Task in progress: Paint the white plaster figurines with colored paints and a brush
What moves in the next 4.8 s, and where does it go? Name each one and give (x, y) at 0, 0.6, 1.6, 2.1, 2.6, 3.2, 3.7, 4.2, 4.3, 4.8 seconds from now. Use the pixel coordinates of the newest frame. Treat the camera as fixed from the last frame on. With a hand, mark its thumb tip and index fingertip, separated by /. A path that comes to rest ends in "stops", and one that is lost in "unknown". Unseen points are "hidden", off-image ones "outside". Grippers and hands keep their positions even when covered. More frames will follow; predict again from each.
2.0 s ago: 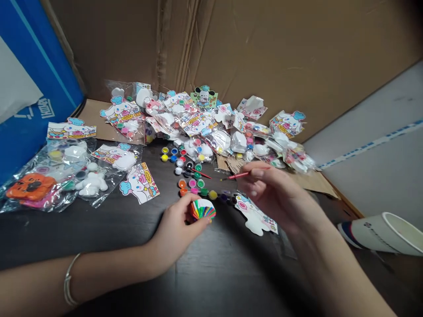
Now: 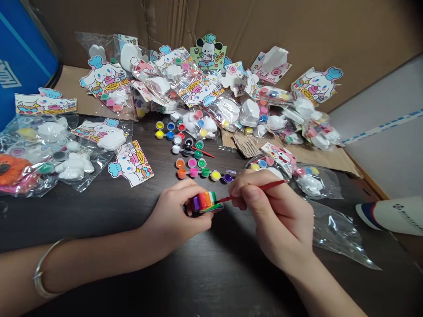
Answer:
left hand: (210, 209)/(211, 211) (210, 211)/(212, 212) (206, 213)/(210, 217) (206, 213)/(210, 217) (207, 212)/(212, 218) (206, 214)/(211, 220) (207, 213)/(213, 216) (206, 214)/(212, 219) stops
right hand: (246, 184)/(236, 202) (238, 184)/(234, 198) (242, 192)/(237, 209) (238, 188)/(234, 202) (244, 182)/(238, 198) (240, 182)/(237, 196) (244, 186)/(241, 207) (237, 185)/(234, 201) stops

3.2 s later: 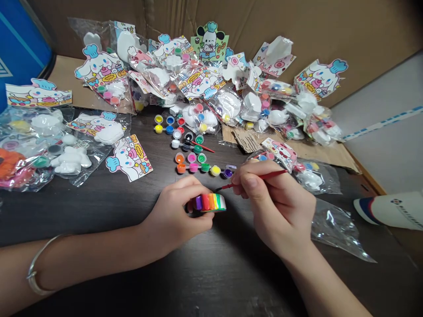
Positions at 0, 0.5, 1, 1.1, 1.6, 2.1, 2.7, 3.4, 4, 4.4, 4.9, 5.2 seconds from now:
rainbow-striped plaster figurine: (209, 203) (208, 201) (208, 203) (208, 203) (208, 203) (210, 204) (212, 215) (211, 214) (207, 204) stops
red paintbrush: (251, 180) (252, 188) (249, 184) (249, 184) (248, 186) (263, 173) (182, 130) (157, 122) (261, 176) (261, 192) (255, 195) (254, 193)
left hand: (206, 208)/(210, 214) (206, 207)/(212, 211) (206, 208)/(212, 214) (206, 208)/(212, 214) (206, 209)/(210, 215) (206, 211)/(215, 212) (206, 222)/(220, 219) (205, 220)/(219, 218) (206, 208)/(214, 211) stops
right hand: (242, 175)/(238, 189) (246, 179)/(242, 200) (238, 178)/(235, 195) (238, 178)/(236, 194) (239, 179)/(236, 196) (259, 165)/(248, 181) (180, 120)/(182, 133) (155, 116)/(153, 123) (261, 156)/(246, 179) (254, 183)/(242, 203) (244, 189)/(240, 208) (241, 189)/(237, 205)

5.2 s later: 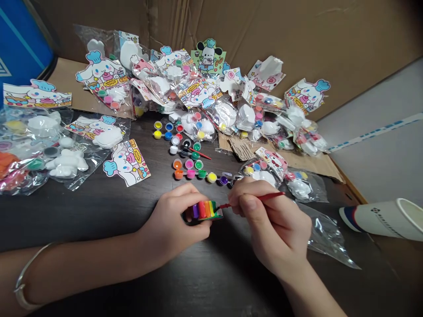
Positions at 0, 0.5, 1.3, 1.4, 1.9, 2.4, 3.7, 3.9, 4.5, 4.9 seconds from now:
rainbow-striped plaster figurine: (205, 210) (206, 213) (205, 212) (205, 213) (205, 212) (205, 212) (205, 207) (204, 208) (203, 201) (200, 209)
red paintbrush: (250, 201) (249, 196) (253, 204) (250, 205) (252, 207) (246, 212) (285, 190) (275, 183) (271, 172) (182, 125)
left hand: (203, 216)/(209, 221) (203, 217)/(210, 222) (204, 217)/(211, 222) (204, 217)/(210, 221) (204, 219)/(207, 226) (203, 218)/(203, 227) (203, 214)/(212, 212) (201, 213)/(211, 214) (216, 215)/(207, 203) (206, 219)/(201, 210)
right hand: (238, 197)/(234, 212) (236, 192)/(234, 206) (244, 198)/(237, 215) (244, 198)/(236, 216) (239, 204)/(234, 219) (234, 207)/(231, 222) (281, 182)/(266, 182) (275, 176)/(258, 177) (278, 164)/(261, 172) (182, 118)/(181, 128)

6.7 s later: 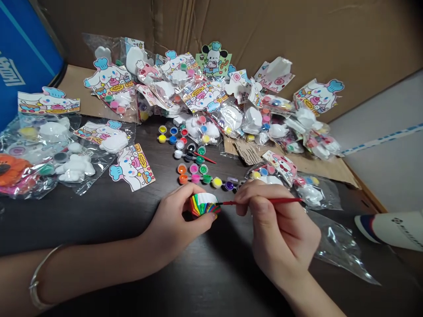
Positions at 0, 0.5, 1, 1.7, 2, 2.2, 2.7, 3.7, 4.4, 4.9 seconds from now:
rainbow-striped plaster figurine: (205, 204) (205, 205) (206, 208) (208, 208) (208, 209) (209, 210) (210, 213) (211, 216) stops
red paintbrush: (259, 202) (254, 200) (254, 197) (266, 207) (262, 206) (261, 204) (260, 200) (264, 205) (269, 208) (262, 200)
left hand: (212, 215)/(208, 208) (213, 215)/(209, 209) (213, 215)/(210, 210) (215, 218)/(213, 212) (215, 219)/(212, 214) (216, 220)/(214, 215) (216, 222)/(215, 217) (217, 224)/(215, 219) stops
right hand: (255, 198)/(239, 208) (249, 195)/(236, 207) (250, 191)/(236, 206) (264, 203)/(246, 216) (257, 203)/(242, 215) (256, 199)/(241, 210) (255, 194)/(242, 207) (261, 203)/(244, 215) (268, 205)/(250, 217) (257, 196)/(244, 209)

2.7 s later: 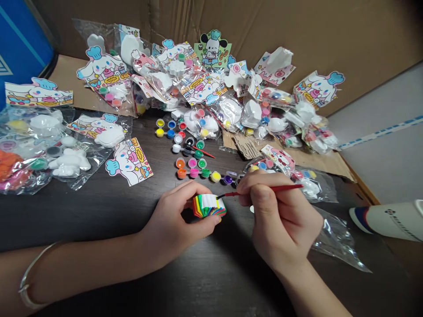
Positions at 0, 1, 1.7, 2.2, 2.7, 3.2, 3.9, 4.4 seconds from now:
rainbow-striped plaster figurine: (209, 206) (210, 209) (210, 210) (211, 211) (211, 211) (210, 213) stops
red paintbrush: (260, 191) (264, 197) (269, 200) (261, 192) (266, 198) (271, 184) (160, 117) (162, 117)
left hand: (215, 215)/(213, 210) (216, 217)/(213, 213) (216, 218)/(214, 214) (218, 219)/(214, 215) (217, 219)/(214, 214) (217, 221)/(213, 218) (213, 224)/(204, 218) (213, 224)/(204, 218)
right hand: (254, 185)/(241, 199) (260, 195)/(243, 207) (267, 196)/(250, 209) (256, 188)/(244, 201) (263, 192)/(247, 207) (272, 179)/(254, 189) (159, 114)/(158, 125) (163, 108)/(162, 121)

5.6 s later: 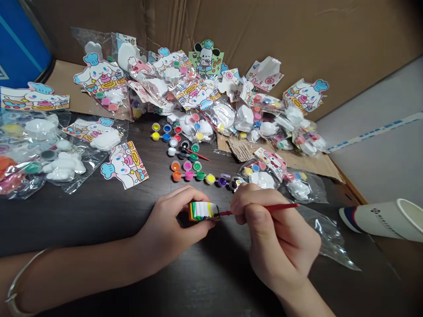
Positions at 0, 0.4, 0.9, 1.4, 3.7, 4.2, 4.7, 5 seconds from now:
red paintbrush: (258, 210) (255, 207) (255, 203) (283, 209) hidden hidden outside outside
left hand: (209, 218)/(209, 217) (208, 219)/(209, 217) (208, 222)/(211, 220) (210, 222)/(212, 222) (221, 221)/(210, 212) (222, 225)/(212, 211) (229, 231)/(213, 208) (231, 232)/(213, 211)
right hand: (250, 206)/(235, 220) (242, 204)/(235, 218) (243, 201)/(236, 214) (273, 203)/(253, 214) unknown

